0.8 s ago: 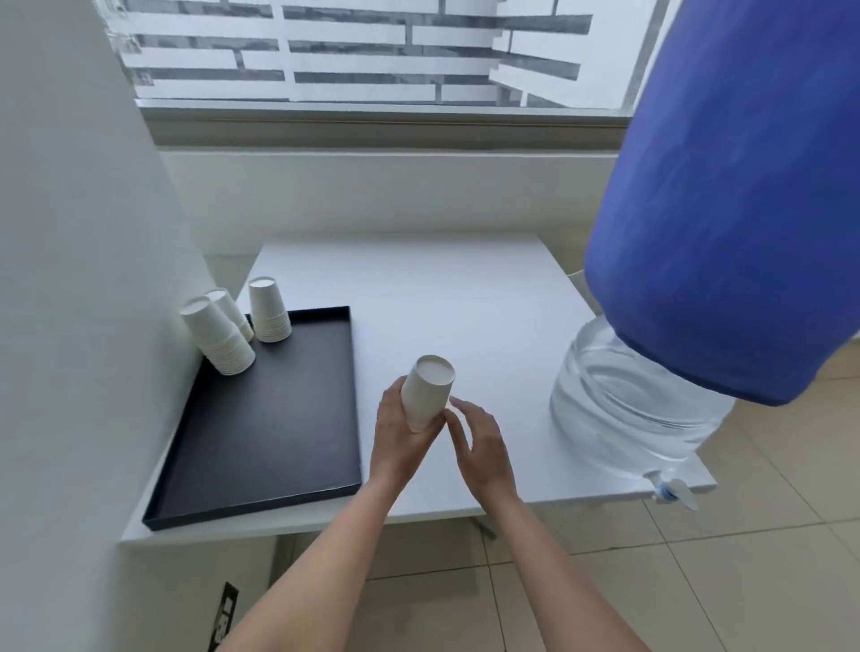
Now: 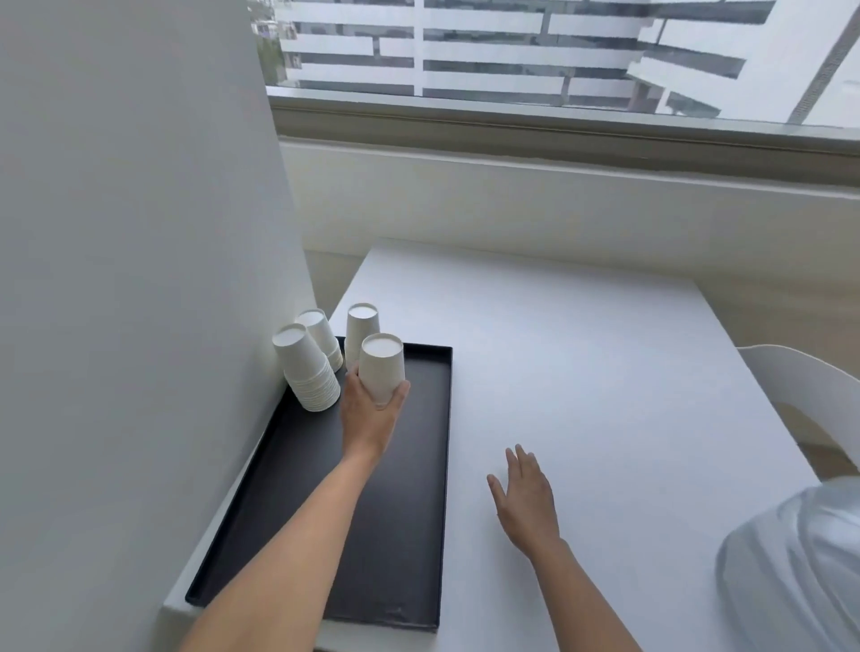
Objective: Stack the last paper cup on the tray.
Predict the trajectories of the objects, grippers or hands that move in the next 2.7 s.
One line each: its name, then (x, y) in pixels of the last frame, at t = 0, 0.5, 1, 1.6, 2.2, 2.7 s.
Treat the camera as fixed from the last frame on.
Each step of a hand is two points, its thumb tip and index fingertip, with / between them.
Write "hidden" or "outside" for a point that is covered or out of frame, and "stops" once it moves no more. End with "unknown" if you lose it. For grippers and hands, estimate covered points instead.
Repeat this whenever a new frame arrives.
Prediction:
white paper cup: (382, 367) (336, 306) (311, 279) (314, 300) (322, 315) (326, 319)
left hand: (408, 382)/(369, 362) (362, 320)/(320, 310) (332, 290)/(291, 274) (335, 306)/(289, 294) (324, 309)/(299, 301) (338, 317)/(301, 300)
right hand: (495, 473)/(512, 446) (490, 441)/(509, 413) (493, 432)/(503, 419) (492, 432)/(509, 405) stops

